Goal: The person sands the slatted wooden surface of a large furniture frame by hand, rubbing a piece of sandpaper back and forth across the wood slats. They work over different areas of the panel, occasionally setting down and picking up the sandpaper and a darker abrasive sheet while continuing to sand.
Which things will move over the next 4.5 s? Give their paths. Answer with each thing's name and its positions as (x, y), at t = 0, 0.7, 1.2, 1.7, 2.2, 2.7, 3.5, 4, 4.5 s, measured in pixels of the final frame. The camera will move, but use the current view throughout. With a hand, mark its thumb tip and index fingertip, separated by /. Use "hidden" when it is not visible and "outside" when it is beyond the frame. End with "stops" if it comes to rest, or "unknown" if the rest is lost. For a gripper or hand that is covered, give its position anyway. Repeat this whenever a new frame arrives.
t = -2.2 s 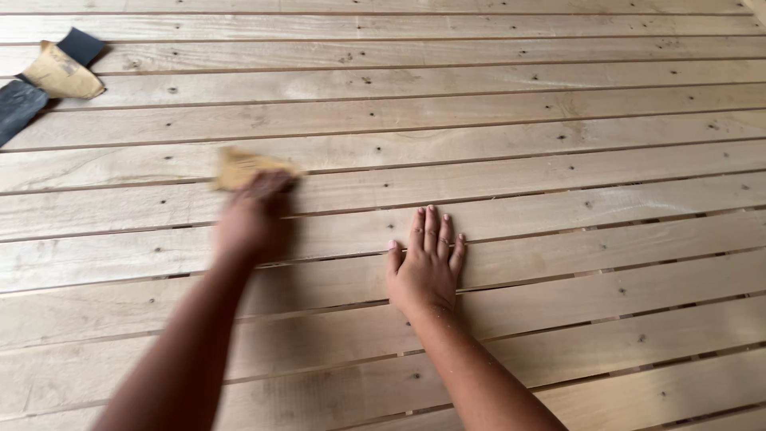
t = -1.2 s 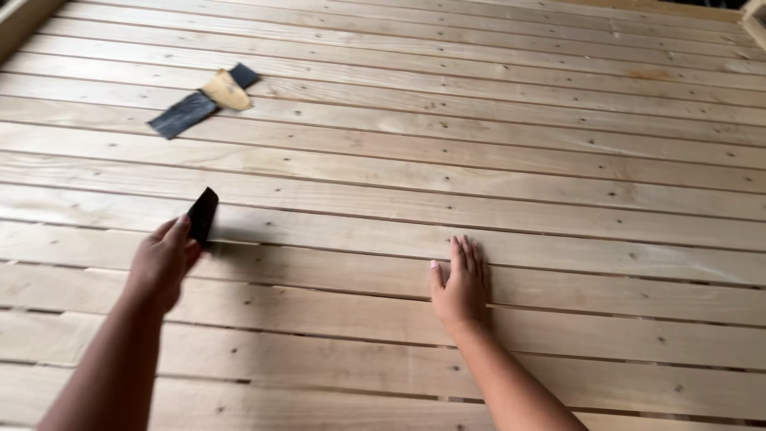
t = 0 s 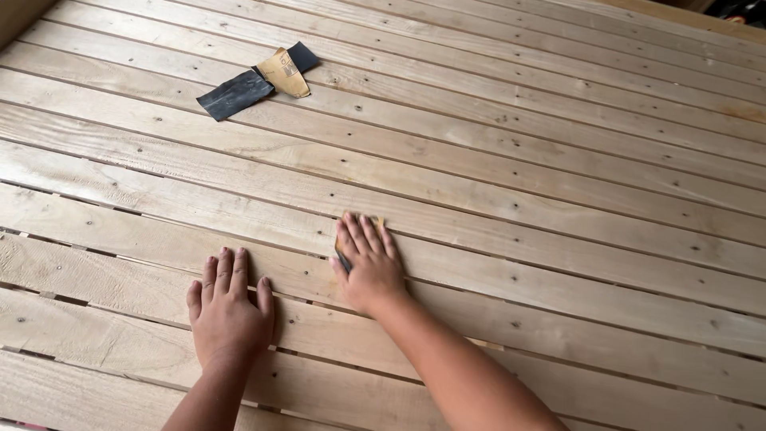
tan-backed sandpaper piece: (360, 241) (322, 333) (332, 220) (336, 198) (321, 249) (471, 231) (535, 252) (497, 245) (406, 217)
right hand: (332, 257)/(341, 218) (286, 374)/(294, 322) (317, 283)/(321, 242) (318, 225)/(324, 196) (290, 276)/(307, 239) (455, 243)/(459, 223) (498, 249)/(513, 228) (479, 259)/(484, 236) (390, 233)/(395, 213)

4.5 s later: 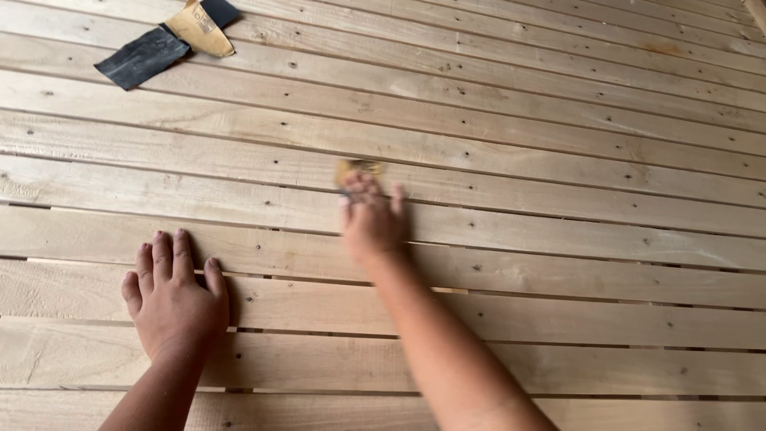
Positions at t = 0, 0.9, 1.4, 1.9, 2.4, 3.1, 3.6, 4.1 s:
tan-backed sandpaper piece: (360, 178) (310, 251) (358, 238) (396, 217) (429, 237) (400, 197) (407, 191) (413, 214)
right hand: (346, 197)/(349, 176) (296, 294)/(287, 261) (344, 275)/(339, 246) (372, 248)/(373, 221) (413, 269)/(408, 246) (362, 234)/(381, 202) (365, 234)/(392, 202) (377, 254)/(397, 222)

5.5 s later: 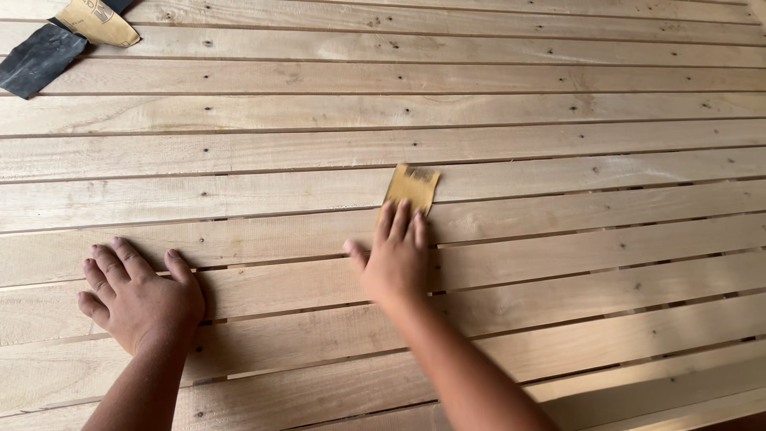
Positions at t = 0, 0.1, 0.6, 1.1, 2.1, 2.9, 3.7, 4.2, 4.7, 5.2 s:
tan-backed sandpaper piece: (412, 190) (394, 218) (373, 196) (291, 203) (166, 177) (198, 174) (229, 168) (251, 163) (310, 165) (264, 170)
left hand: (171, 254)/(109, 239) (171, 253)/(110, 239) (179, 249)/(129, 226) (303, 236)/(302, 208) (193, 189)/(197, 168) (229, 198)/(222, 180) (268, 173)/(265, 167) (262, 172)/(261, 155) (322, 173)/(314, 162) (278, 176)/(271, 167)
right hand: (350, 241)/(393, 201) (337, 275)/(379, 233) (330, 256)/(354, 213) (419, 229)/(446, 195) stops

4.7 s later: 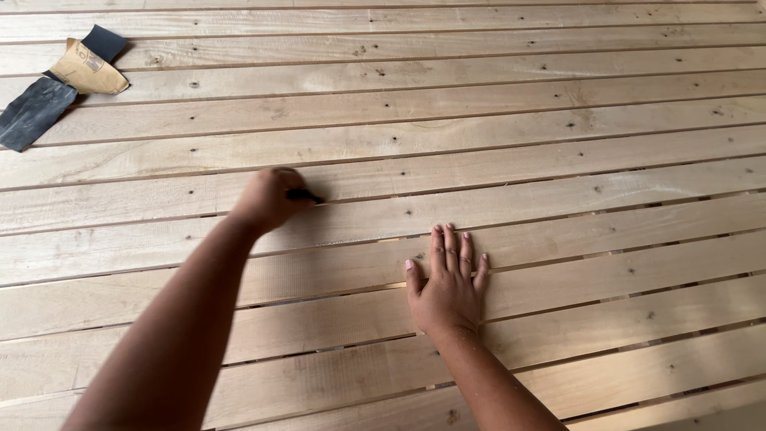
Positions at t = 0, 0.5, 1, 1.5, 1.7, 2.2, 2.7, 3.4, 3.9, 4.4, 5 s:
tan-backed sandpaper piece: (303, 195) (257, 203) (348, 193) (309, 194) (283, 196) (391, 188) (215, 196) (376, 200) (136, 241) (274, 227) (331, 220)
left hand: (315, 203)/(307, 192) (271, 208)/(264, 199) (355, 199)/(351, 192) (319, 201)/(313, 192) (297, 202)/(287, 195) (395, 192)/(391, 182) (224, 202)/(214, 190) (407, 252)/(419, 218) (182, 247)/(187, 220) (295, 266)/(313, 228) (360, 254)/(364, 231)

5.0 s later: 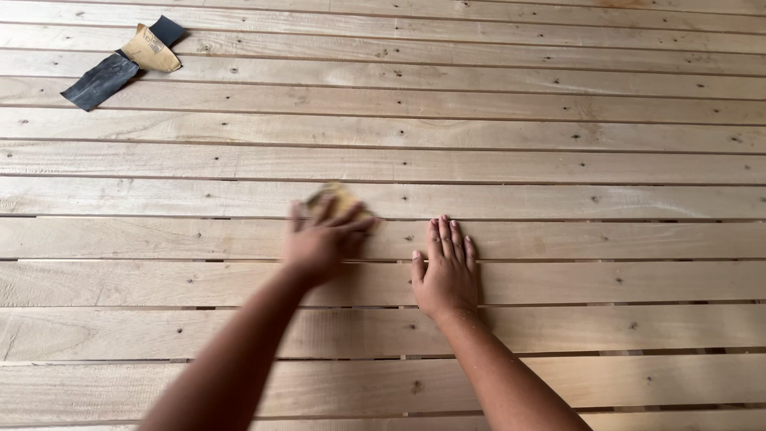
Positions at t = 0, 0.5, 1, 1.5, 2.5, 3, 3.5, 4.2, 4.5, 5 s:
tan-backed sandpaper piece: (339, 205) (337, 198) (245, 201) (268, 213) (302, 220) (350, 221) (308, 219) (314, 217) (278, 215) (417, 219)
left hand: (361, 239)/(368, 220) (366, 226)/(376, 210) (262, 226)/(269, 208) (275, 221)/(270, 204) (311, 222)/(307, 221) (353, 221)/(346, 222) (316, 224)/(308, 221) (319, 226)/(309, 218) (285, 224)/(278, 220) (416, 228)/(413, 217)
right hand: (417, 253)/(437, 219) (419, 253)/(439, 218) (416, 256)/(450, 226) (419, 257)/(453, 226) (415, 259)/(450, 229) stops

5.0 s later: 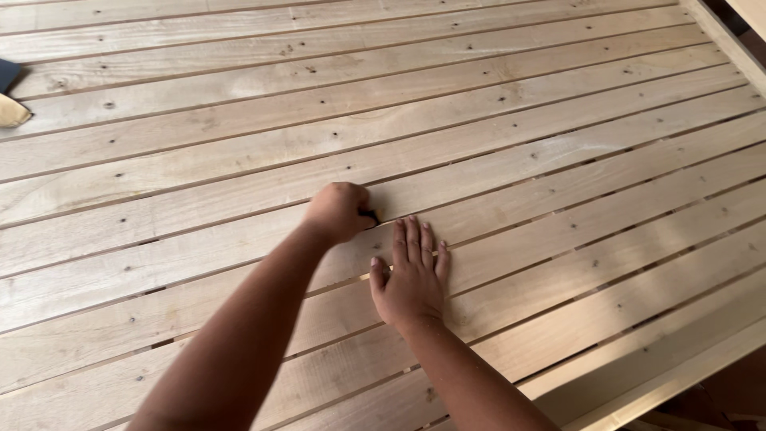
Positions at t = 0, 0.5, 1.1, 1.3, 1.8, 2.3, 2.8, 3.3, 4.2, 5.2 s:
tan-backed sandpaper piece: (367, 215) (191, 264) (275, 253) (376, 207) (370, 200) (363, 194) (326, 185) (288, 175) (127, 294) (160, 349)
left hand: (369, 225)/(363, 214) (198, 279)/(168, 270) (283, 269)/(295, 236) (383, 235)/(396, 205) (193, 263)/(207, 234) (366, 214)/(377, 187) (240, 207)/(255, 181) (305, 194)/(316, 170) (163, 278)/(166, 246) (192, 348)/(201, 308)
right hand: (378, 261)/(403, 220) (378, 257)/(404, 215) (380, 259)/(405, 218) (383, 258)/(407, 217) (382, 256)/(409, 214) (400, 241)/(426, 209) (401, 241)/(428, 208) (402, 240)/(428, 207) (407, 230)/(432, 199) (369, 244)/(410, 210)

